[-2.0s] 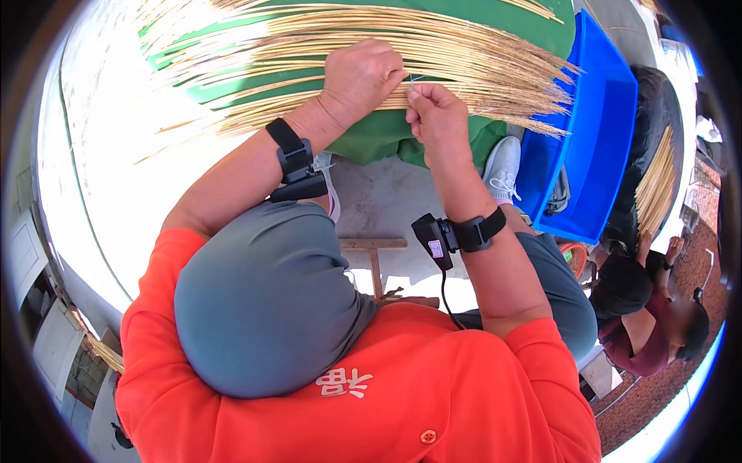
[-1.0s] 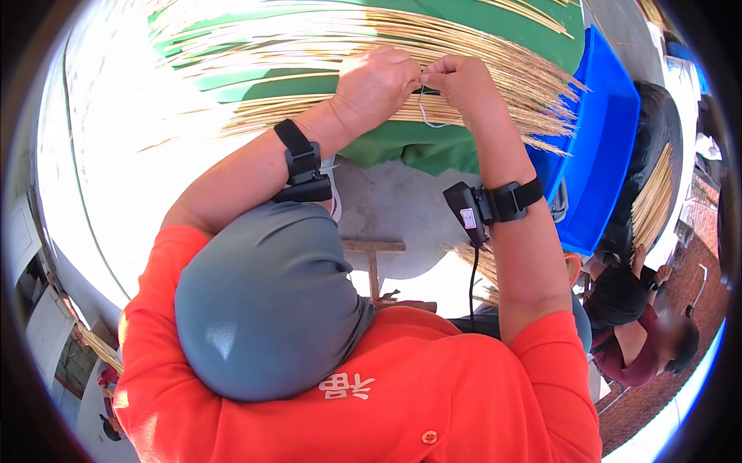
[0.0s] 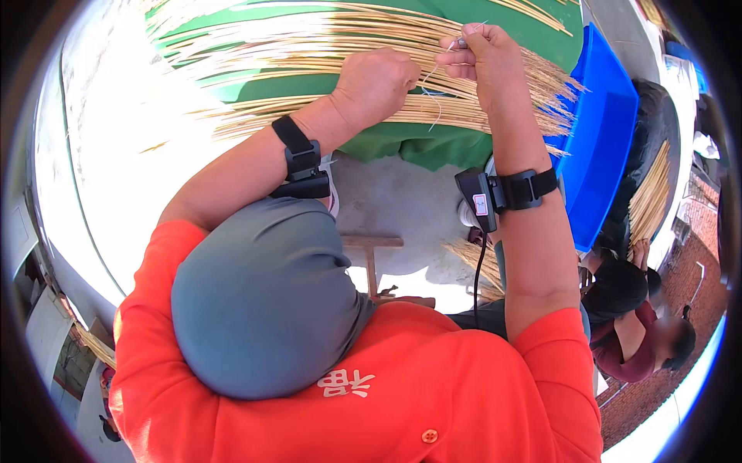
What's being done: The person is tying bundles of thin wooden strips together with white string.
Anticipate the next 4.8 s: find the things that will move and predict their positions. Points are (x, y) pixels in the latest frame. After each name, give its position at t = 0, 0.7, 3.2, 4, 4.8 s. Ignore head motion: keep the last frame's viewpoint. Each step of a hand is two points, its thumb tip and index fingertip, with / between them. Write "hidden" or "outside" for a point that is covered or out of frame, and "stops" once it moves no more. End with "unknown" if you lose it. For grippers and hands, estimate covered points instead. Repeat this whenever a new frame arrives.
bundle of thin wooden strips: (394, 66) (402, 69) (413, 71) stops
white string with needle: (427, 83) (508, 63) (428, 96) stops
right hand: (467, 23)/(463, 30) (596, 52)/(590, 48) (427, 109)/(425, 114) stops

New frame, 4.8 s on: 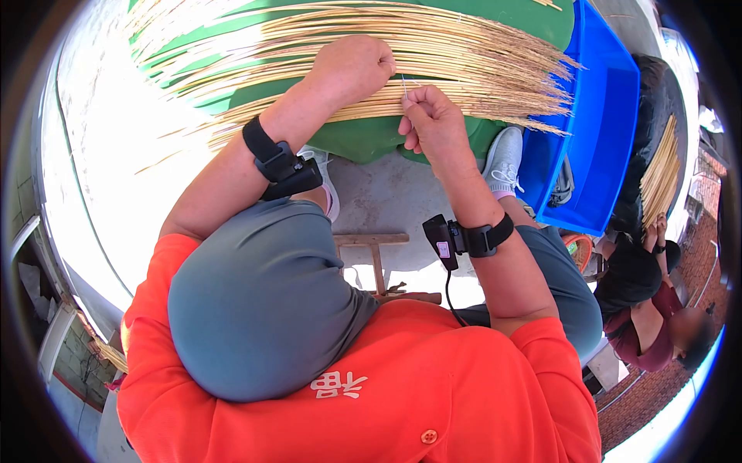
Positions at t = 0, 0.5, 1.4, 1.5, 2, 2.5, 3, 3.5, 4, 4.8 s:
bundle of thin wooden strips: (385, 63) (382, 62) (381, 61) (381, 61) (376, 60) (371, 60) (363, 61) (360, 66) (370, 66) (376, 63)
white string with needle: (403, 84) (402, 84) (401, 83) (400, 81) (397, 84) (416, 102) (414, 97) (399, 73) (456, 33) (481, 53)
left hand: (390, 64)/(382, 64) (388, 65)/(381, 64) (385, 65)/(381, 66) (386, 65)/(382, 65) (387, 67)/(378, 69) (386, 70)/(382, 66) (379, 64)/(380, 65) (380, 75)/(377, 76) (376, 78)/(370, 80) (370, 65)/(364, 64)
right hand: (404, 99)/(403, 104) (402, 96)/(399, 102) (400, 91)/(397, 96) (398, 90)/(395, 93) (397, 79)/(394, 84) (405, 63)/(408, 63) (393, 46)/(398, 47) (410, 26)/(411, 29) outside (592, 38)/(588, 38)

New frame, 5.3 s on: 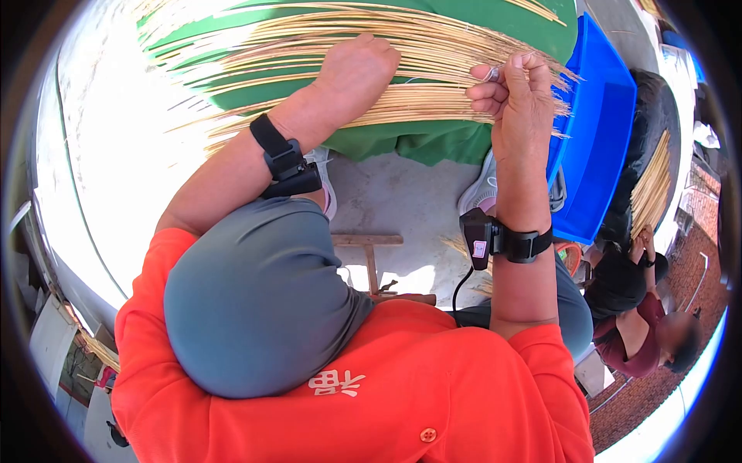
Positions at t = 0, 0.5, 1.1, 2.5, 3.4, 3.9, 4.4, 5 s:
bundle of thin wooden strips: (388, 65) (391, 65) (396, 66) (392, 67) (385, 63) (381, 65) (373, 70) (381, 70)
white string with needle: (464, 75) (423, 77) (417, 80) (417, 77) (413, 78) (420, 97) (405, 75) (493, 54)
left hand: (384, 65)/(382, 64) (383, 63)/(385, 60) (394, 66)/(393, 62) (395, 65)/(390, 62) (393, 66)/(390, 65) (396, 71)/(391, 69) (386, 76)/(383, 74) (380, 77)/(377, 78)
right hand: (515, 54)/(509, 56) (424, 87)/(420, 90) (412, 93)/(410, 98) (407, 93)/(405, 96) (408, 80)/(413, 84) (424, 57)/(429, 56) (421, 29)/(420, 35) (594, 42)/(582, 36)

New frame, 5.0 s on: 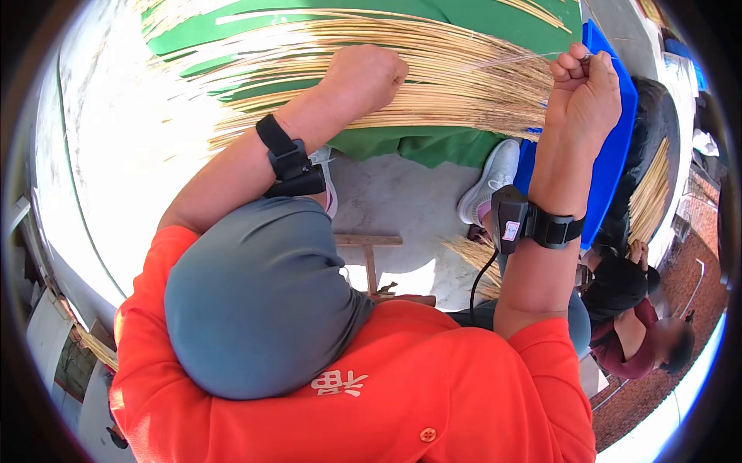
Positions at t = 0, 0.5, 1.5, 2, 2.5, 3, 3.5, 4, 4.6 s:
bundle of thin wooden strips: (392, 72) (396, 71) (405, 73) (414, 72) (411, 70) stops
white string with needle: (504, 61) (488, 77) (449, 81) (436, 82) stops
left hand: (391, 78)/(387, 79) (391, 69)/(386, 64) (396, 69)/(396, 67) (399, 68)/(401, 65) (406, 67)/(404, 58) (411, 66)/(405, 61) stops
right hand: (603, 54)/(591, 48) (572, 72)/(567, 70) (449, 85)/(445, 86) (432, 93)/(430, 95) (429, 92)/(425, 95) (424, 93)/(422, 98) stops

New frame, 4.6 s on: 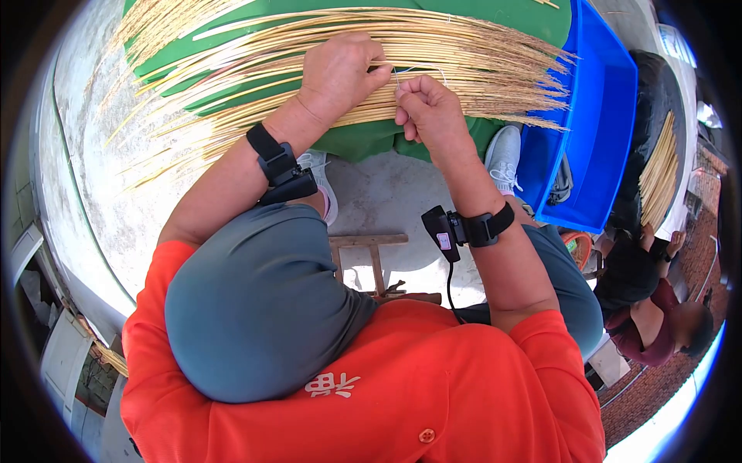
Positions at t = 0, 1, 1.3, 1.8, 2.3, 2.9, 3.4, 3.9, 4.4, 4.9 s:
bundle of thin wooden strips: (383, 66) (375, 64) (375, 65) (352, 68) (350, 70) (347, 72) (357, 71) (359, 53) (365, 46) (370, 45)
white string with needle: (413, 69) (402, 69) (392, 70) (397, 92) (394, 91) (397, 66) (446, 16) (463, 14) (439, 53) (454, 65)
left hand: (388, 66)/(375, 61) (382, 64)/(371, 63) (382, 68)/(374, 66) (378, 67)/(371, 64) (376, 69)/(372, 69) (372, 67)/(372, 67) (370, 70)/(372, 70) (370, 60)/(374, 51) (379, 96)/(404, 70) (384, 118)/(414, 68)
right hand: (399, 89)/(398, 95) (393, 85)/(390, 92) (392, 73)/(390, 80) (388, 55)/(392, 55) (387, 55)/(388, 57) (402, 27)/(403, 31) outside outside (480, 43)/(475, 47) (487, 42)/(485, 48)

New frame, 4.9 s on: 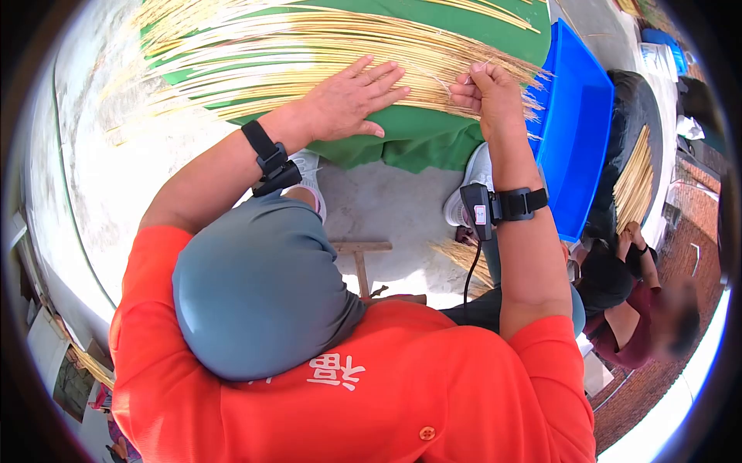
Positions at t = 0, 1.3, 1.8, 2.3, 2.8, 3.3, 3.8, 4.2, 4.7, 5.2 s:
white string with needle: (443, 83) (428, 82) (431, 78) (428, 76) (426, 45) (404, 59) (402, 66) stops
left hand: (379, 127)/(409, 84) (356, 112)/(373, 78) unknown
right hand: (473, 64)/(471, 69) (449, 85)/(446, 89) (457, 92)/(456, 100) (455, 86)/(454, 93) (473, 24)/(466, 25) (451, 51)/(445, 57) (411, 73)/(407, 80) (405, 77)/(399, 79) (398, 77)/(393, 81) (396, 79)/(393, 83)

